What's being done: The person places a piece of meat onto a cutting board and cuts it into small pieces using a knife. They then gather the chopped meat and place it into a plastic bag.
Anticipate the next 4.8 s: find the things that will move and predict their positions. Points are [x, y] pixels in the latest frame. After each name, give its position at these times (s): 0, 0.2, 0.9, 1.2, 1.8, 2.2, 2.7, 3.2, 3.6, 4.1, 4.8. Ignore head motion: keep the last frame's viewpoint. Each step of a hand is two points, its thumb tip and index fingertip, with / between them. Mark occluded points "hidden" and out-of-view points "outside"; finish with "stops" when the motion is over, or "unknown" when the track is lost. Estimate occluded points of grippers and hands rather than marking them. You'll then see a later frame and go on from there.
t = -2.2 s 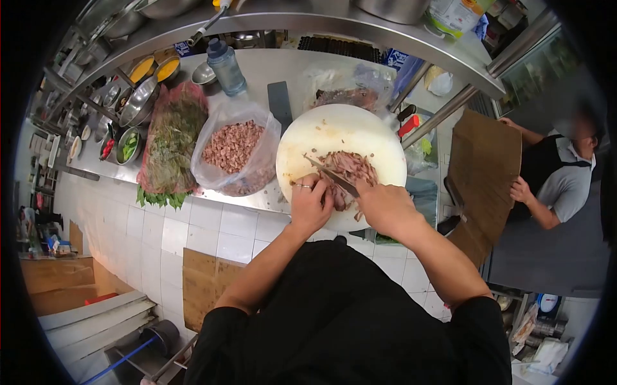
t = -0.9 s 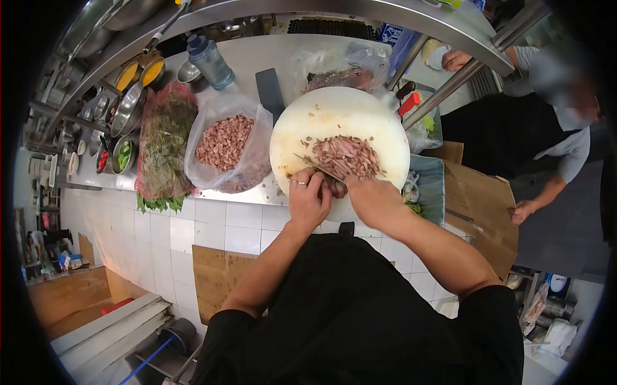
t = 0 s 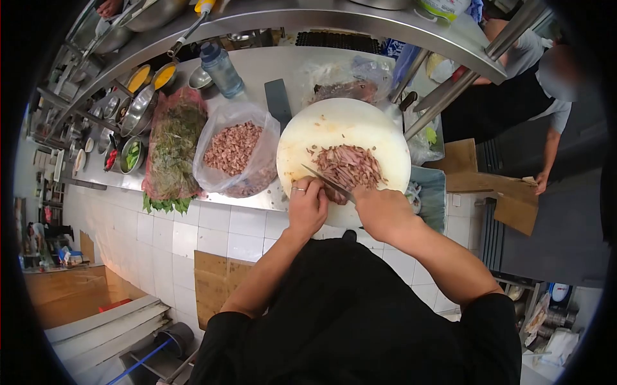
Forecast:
large kitchen knife: [334, 185] [330, 185] [324, 182] [328, 181] [321, 179] [316, 182] [314, 177] [309, 176] [299, 188] [391, 141] [359, 159]
left hand: [321, 188]/[322, 182] [322, 188]/[322, 182] [321, 191]/[321, 185] [319, 193]/[318, 186] [319, 199]/[316, 189] [318, 204]/[315, 193] [313, 203]/[311, 194] [301, 201]/[303, 196] [296, 202]/[290, 194] [345, 202]/[312, 142] [355, 203]/[322, 147]
right hand: [368, 208]/[367, 198] [362, 209]/[361, 201] [354, 206]/[354, 194] [358, 204]/[360, 194] [346, 192]/[349, 185] [346, 198]/[345, 191] [342, 189]/[340, 181] [338, 198]/[337, 188] [325, 198]/[325, 190] [404, 164]/[407, 156] [367, 186]/[368, 179]

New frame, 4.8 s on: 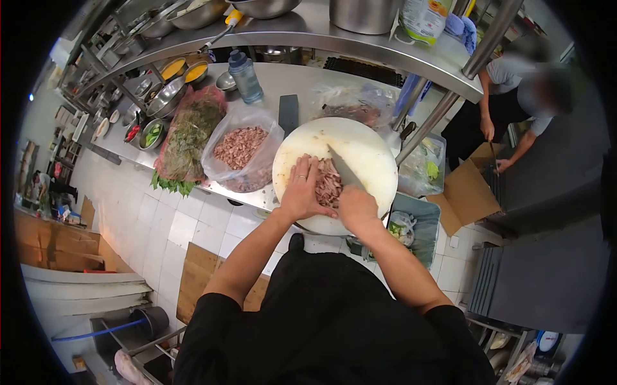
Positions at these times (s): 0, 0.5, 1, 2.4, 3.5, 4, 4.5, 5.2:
large kitchen knife: [345, 172] [371, 165] [390, 185] [363, 172] [358, 171] [353, 168] [348, 177] [344, 173]
pinkish cut meat: [326, 183] [339, 193] [332, 182] [326, 184] [323, 182] [326, 183] [326, 183] [331, 180]
left hand: [334, 212]/[313, 155] [361, 211]/[330, 164] [367, 187]/[347, 154] [350, 174]/[357, 168] [346, 172]/[349, 165] [344, 172]/[346, 168] [340, 168]/[341, 166] [335, 173]/[337, 170]
right hand: [349, 198]/[352, 192] [386, 182]/[383, 170] [400, 206]/[403, 199] [369, 197]/[378, 194] [362, 188]/[374, 188] [364, 188]/[370, 186] [354, 194]/[364, 195] [354, 197]/[361, 195]

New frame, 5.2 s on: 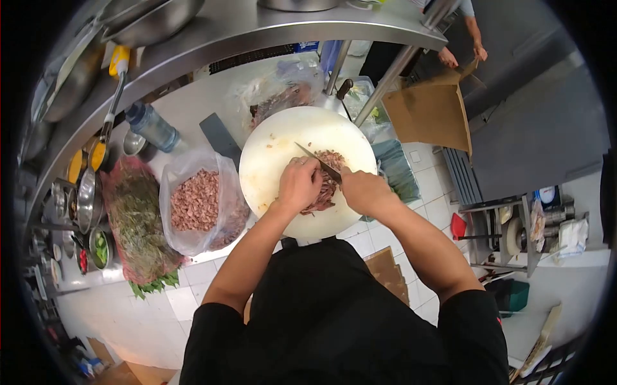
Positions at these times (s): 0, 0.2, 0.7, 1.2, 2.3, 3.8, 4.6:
large kitchen knife: [326, 167] [330, 167] [324, 166] [328, 172] [314, 173] [321, 182] [314, 183]
left hand: [316, 171]/[316, 168] [315, 169]/[315, 166] [317, 173]/[314, 168] [311, 173]/[310, 170] [306, 178]/[306, 173] [301, 179]/[299, 177] [301, 184]/[301, 180]
right hand: [352, 185]/[353, 179] [357, 181]/[358, 177] [349, 178]/[351, 174] [344, 188]/[352, 181] [333, 186]/[343, 185] [347, 196]/[353, 186] [342, 201]/[347, 193]

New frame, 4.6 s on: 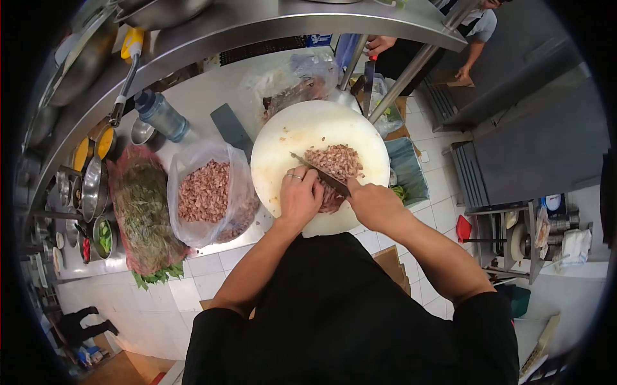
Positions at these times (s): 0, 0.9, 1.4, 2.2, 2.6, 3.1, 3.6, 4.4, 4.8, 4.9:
large kitchen knife: [328, 178] [331, 182] [320, 178] [321, 180] [310, 184] [319, 153] [334, 149] [323, 171] stops
pinkish cut meat: [333, 175] [329, 176] [328, 174] [323, 177] [323, 176] [322, 182] [324, 175] stops
left hand: [315, 178]/[314, 175] [311, 182]/[309, 175] [309, 186]/[307, 181] [302, 186]/[301, 182] [299, 190]/[298, 185] [344, 209]/[301, 170] [339, 194]/[321, 166] [320, 188]/[310, 174] [314, 186]/[308, 174] [308, 184]/[304, 173]
right hand: [356, 197]/[361, 190] [360, 199]/[358, 189] [351, 186]/[347, 180] [352, 187]/[348, 181] [335, 192]/[339, 182] [342, 159]/[345, 150] [360, 160]/[363, 150] [345, 186]/[350, 180] [344, 183]/[349, 177] [351, 189]/[357, 182]

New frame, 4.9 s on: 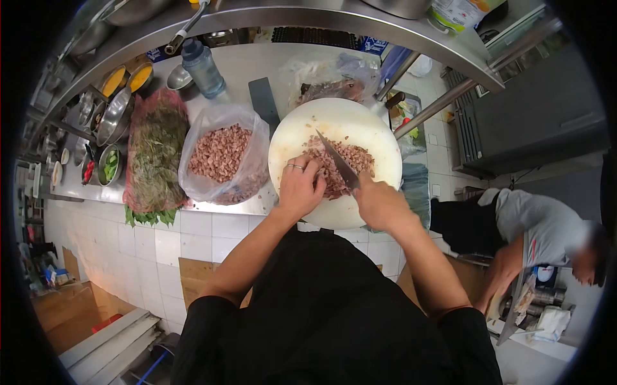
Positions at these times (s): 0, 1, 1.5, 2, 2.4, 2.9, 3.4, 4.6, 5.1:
large kitchen knife: [341, 167] [327, 180] [316, 169] [315, 176] [311, 176] [323, 169] [334, 170] [316, 178] [304, 177]
pinkish cut meat: [337, 167] [338, 165] [339, 165] [339, 166] [341, 167] [344, 163] stops
left hand: [320, 174]/[319, 162] [312, 175]/[312, 168] [309, 176]/[308, 170] [304, 178]/[303, 175] [303, 179]/[303, 175] [308, 188]/[298, 172] [323, 188]/[310, 171] [312, 187]/[310, 184] [307, 190]/[306, 187]
right hand: [358, 189]/[365, 185] [351, 196]/[352, 190] [346, 194]/[345, 191] [343, 197]/[343, 189] [337, 190]/[336, 186] [344, 183]/[350, 181] [357, 192]/[360, 184] [348, 189]/[345, 188] [335, 189]/[333, 188]

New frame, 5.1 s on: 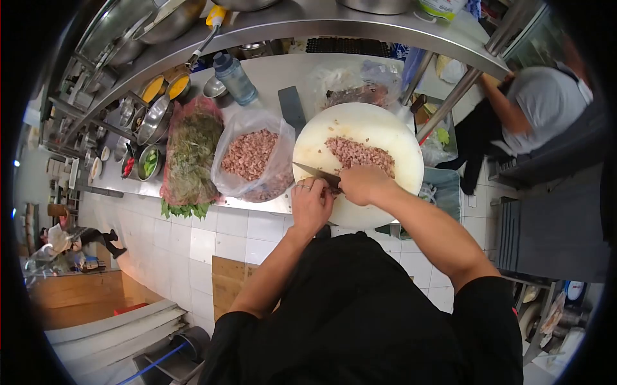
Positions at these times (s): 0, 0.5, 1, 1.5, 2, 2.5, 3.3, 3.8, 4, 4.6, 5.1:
large kitchen knife: [323, 175] [343, 175] [338, 170] [326, 178] [323, 190] [336, 171] [356, 167] [358, 160] [356, 158] [356, 169] [388, 137]
pinkish cut meat: [359, 159] [357, 159] [358, 160] [358, 160] [357, 164] [353, 167] [353, 167] [353, 167] [353, 167] [361, 170] [373, 163]
left hand: [326, 188]/[325, 185] [331, 187]/[330, 184] [332, 188]/[330, 183] [328, 192]/[327, 188] [323, 198]/[322, 194] [322, 200]/[322, 198] [326, 196]/[326, 193] [326, 197]/[327, 194] [326, 196]/[327, 193] [377, 212]/[342, 175] [372, 178]/[337, 125]
right hand: [351, 187]/[351, 186] [367, 188]/[367, 183] [368, 181]/[365, 175] [353, 187]/[352, 182] [351, 198]/[350, 192] [364, 184]/[364, 177] [382, 174]/[382, 173] [382, 171]/[382, 167] [384, 165]/[383, 161] [383, 174]/[382, 170] [410, 160]/[407, 153]

